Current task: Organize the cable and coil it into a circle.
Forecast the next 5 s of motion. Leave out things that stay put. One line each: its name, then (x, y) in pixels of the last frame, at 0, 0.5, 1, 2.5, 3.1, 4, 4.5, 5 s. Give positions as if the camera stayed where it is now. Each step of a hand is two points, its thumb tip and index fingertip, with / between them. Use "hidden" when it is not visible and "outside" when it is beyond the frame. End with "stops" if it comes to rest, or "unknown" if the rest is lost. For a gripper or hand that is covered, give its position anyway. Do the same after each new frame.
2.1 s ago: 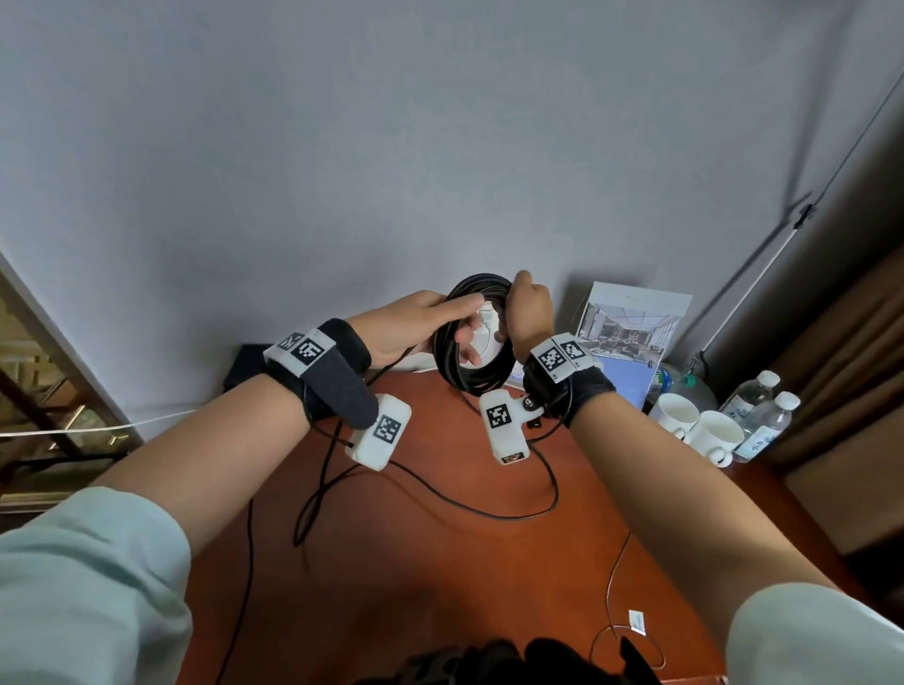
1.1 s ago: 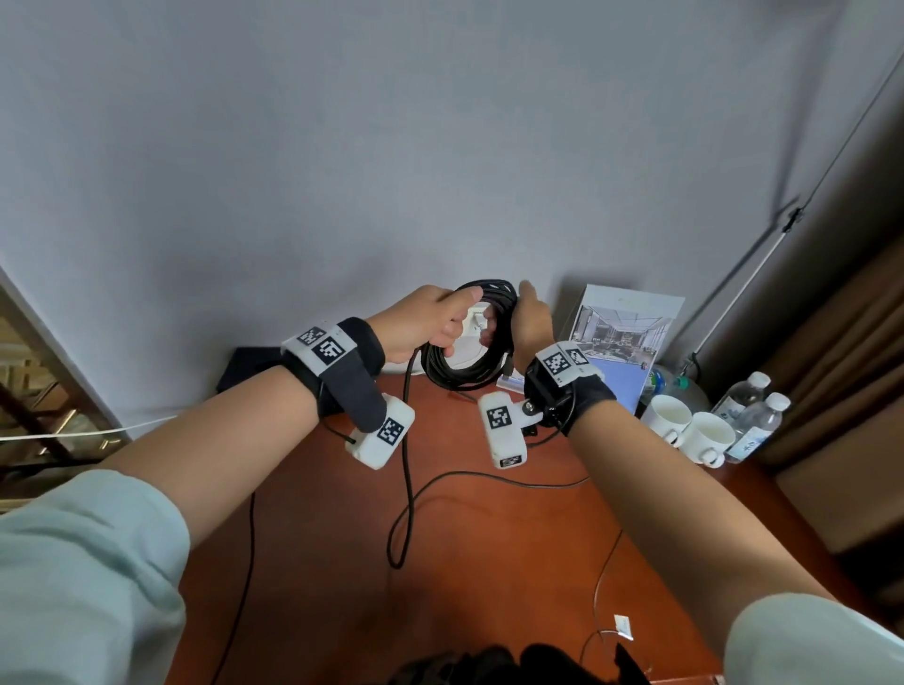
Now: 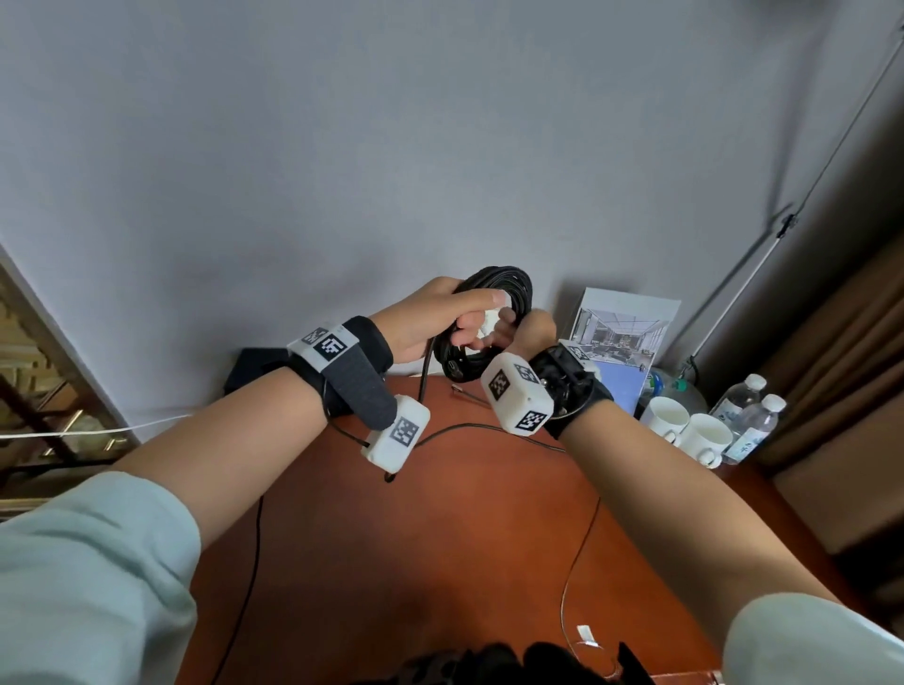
black coiled cable: (483, 322) (481, 321) (471, 321) (458, 323) (461, 312) (471, 306) (488, 291) (497, 297)
left hand: (501, 300)/(479, 322) (489, 248)/(519, 307) (473, 296)/(473, 317) (462, 315)/(449, 320) (472, 283)/(460, 289) (482, 267)/(470, 283) (486, 347)/(501, 293) (486, 303)/(487, 293)
right hand: (519, 323)/(510, 317) (491, 328)/(491, 313) (508, 333)/(491, 328) (495, 257)/(487, 285) (511, 253)/(488, 286) (523, 265)/(499, 285) unknown

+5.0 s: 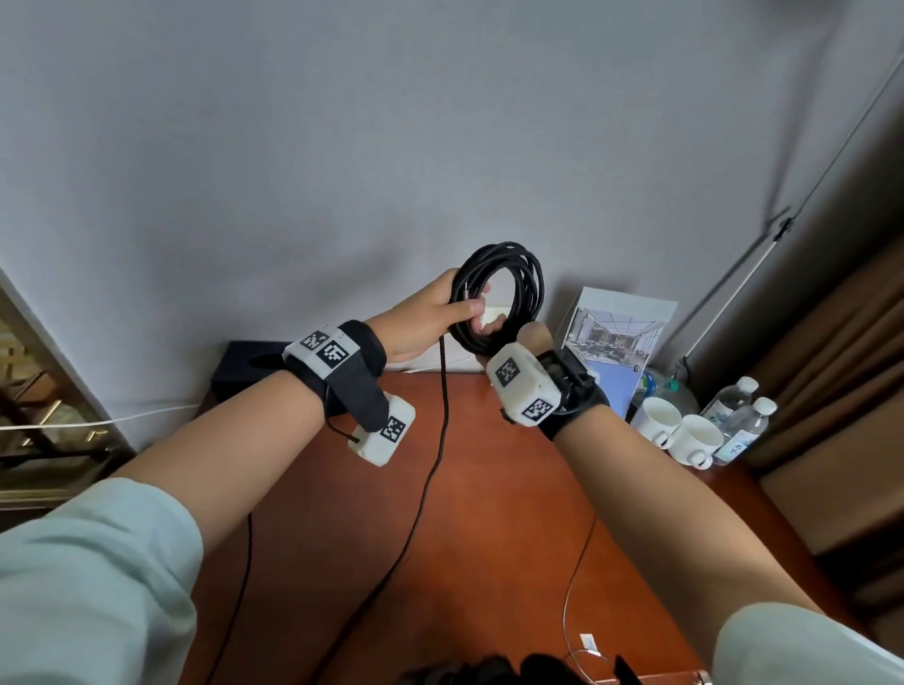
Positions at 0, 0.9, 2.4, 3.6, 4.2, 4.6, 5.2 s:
black coiled cable: (496, 298) (453, 319) (459, 286) (457, 310) (468, 317) (476, 314) (478, 294)
left hand: (485, 305)/(487, 294) (453, 279)/(449, 249) (438, 260)/(438, 276) (467, 286)/(449, 286) (475, 279)/(465, 270) (473, 297)/(465, 303) (461, 274)/(454, 281)
right hand: (522, 325)/(507, 316) (460, 258)/(474, 298) (471, 271)/(482, 291) (484, 273)/(487, 283) (491, 275)/(493, 277) (505, 283)/(512, 294) (489, 298)/(495, 304)

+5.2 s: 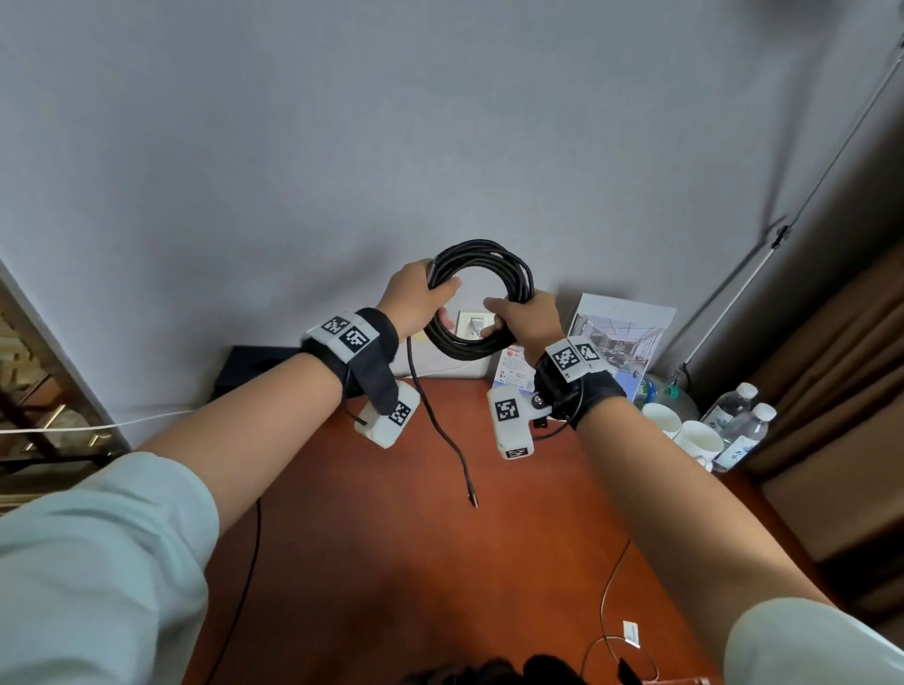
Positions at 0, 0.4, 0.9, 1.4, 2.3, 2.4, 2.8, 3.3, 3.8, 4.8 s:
black coiled cable: (477, 299) (459, 349) (446, 320) (441, 340) (457, 332) (465, 328) (480, 319) (483, 369) (489, 374) (324, 402)
left hand: (461, 279)/(454, 286) (452, 293)/(452, 302) (440, 282)/(432, 295) (427, 303)/(423, 308) (459, 297)/(446, 308) (459, 306)/(450, 314) (472, 303)/(461, 307) (475, 352)/(467, 350) (481, 364)/(471, 365) (311, 416)/(321, 429)
right hand: (488, 303)/(495, 309) (452, 277)/(463, 318) (452, 268)/(466, 300) (438, 319)/(452, 331) (476, 310)/(476, 316) (485, 309)/(485, 315) (508, 310)/(511, 318) (501, 345)/(497, 348) (510, 365)/(514, 367) (306, 429)/(323, 426)

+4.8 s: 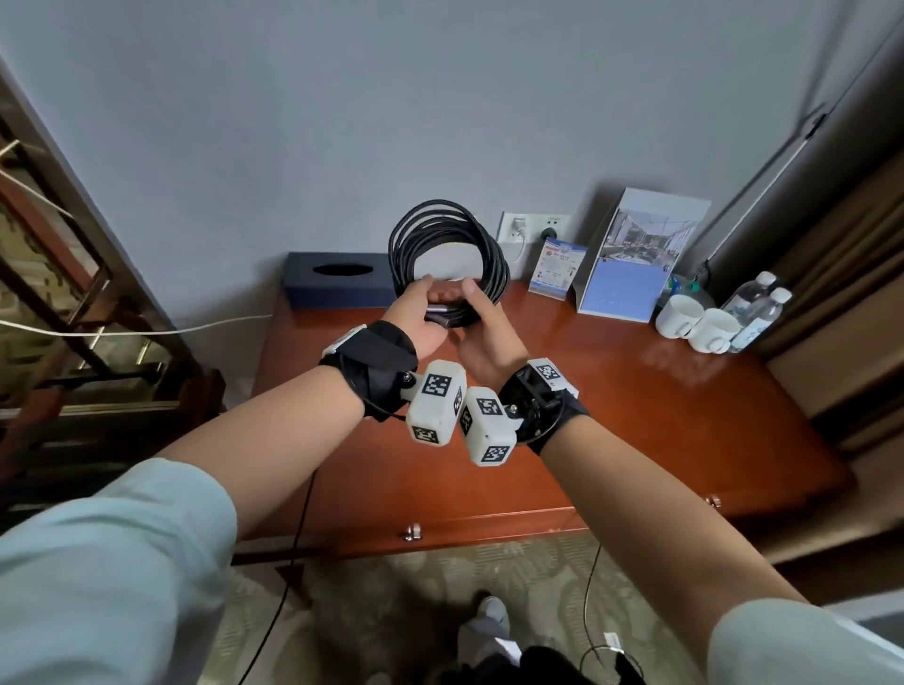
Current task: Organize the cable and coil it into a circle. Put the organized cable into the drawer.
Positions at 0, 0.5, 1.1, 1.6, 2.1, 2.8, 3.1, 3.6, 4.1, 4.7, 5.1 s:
black coiled cable: (449, 263) (480, 250) (534, 250) (515, 290) (532, 305) (502, 374) (482, 399) (456, 421) (453, 462) (497, 486) (503, 492)
right hand: (451, 276)/(444, 286) (481, 288)/(471, 283) (551, 256)/(558, 264) (540, 282)/(554, 287) (543, 304)/(555, 302) (513, 358)/(521, 360) (492, 381)/(497, 379) (461, 401)/(469, 396) (470, 447)/(474, 442) (513, 480)/(520, 477) (520, 486)/(527, 482)

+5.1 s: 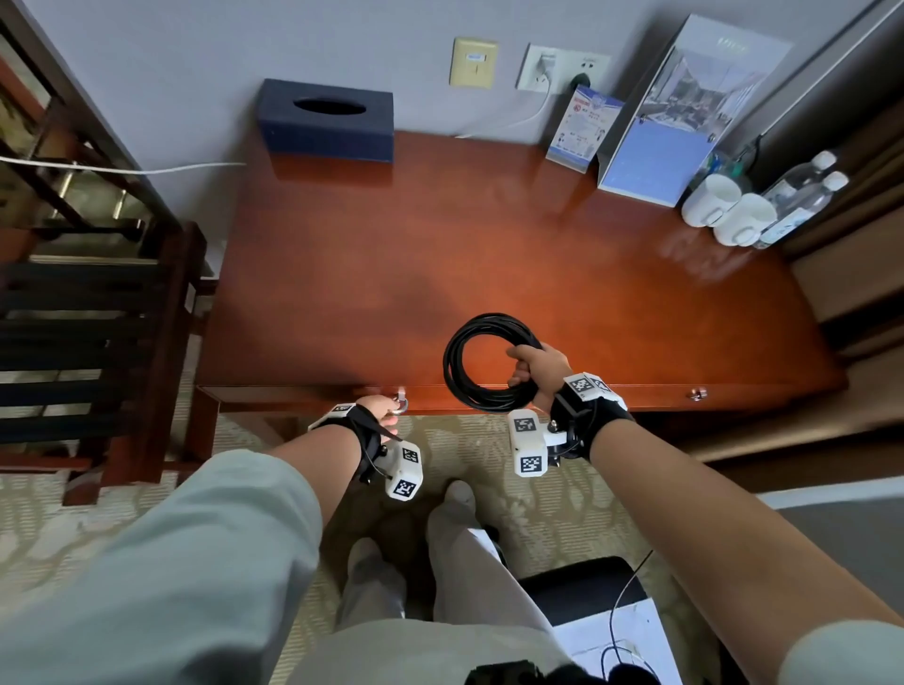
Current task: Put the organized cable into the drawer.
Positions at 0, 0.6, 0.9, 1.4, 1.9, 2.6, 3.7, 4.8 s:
black coiled cable: (492, 362) (490, 379) (482, 392) (469, 411) (454, 421) (425, 437) (401, 440) (395, 412)
wooden drawer with metal knob: (403, 400) (399, 409) (398, 418) (385, 439) (390, 439) (389, 453) (389, 455) (387, 434)
left hand: (398, 405)/(399, 408) (398, 425)/(398, 428) (397, 451)/(394, 454) (383, 495)/(389, 506) (367, 473)/(368, 462) (339, 534)/(358, 500) (332, 531)/(343, 503) (330, 471)/(354, 452)
right hand: (510, 357)/(518, 353) (505, 373)/(512, 370) (496, 382)/(501, 379) (483, 403)/(487, 402) (468, 409)/(472, 411) (432, 418)/(446, 445) (408, 428)/(431, 446) (450, 435)/(449, 435)

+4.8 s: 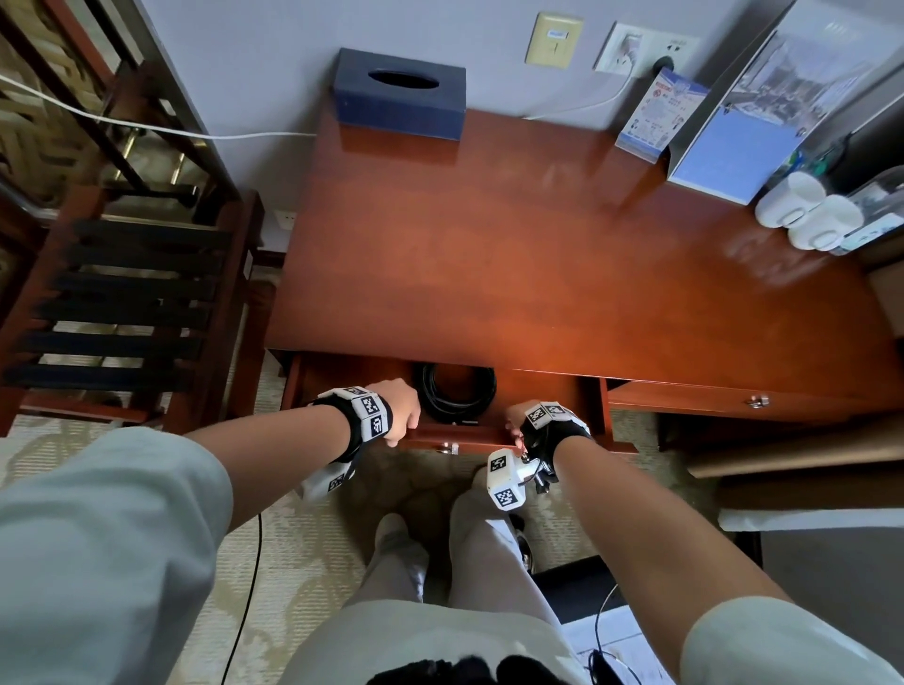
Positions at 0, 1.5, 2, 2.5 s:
wooden drawer with metal knob: (446, 412) (450, 382) stops
left hand: (391, 443)/(412, 427) (397, 367)/(422, 321) (393, 355)/(420, 322) (396, 356)/(422, 321)
right hand: (508, 418)/(511, 418) (508, 372)/(507, 375) unknown

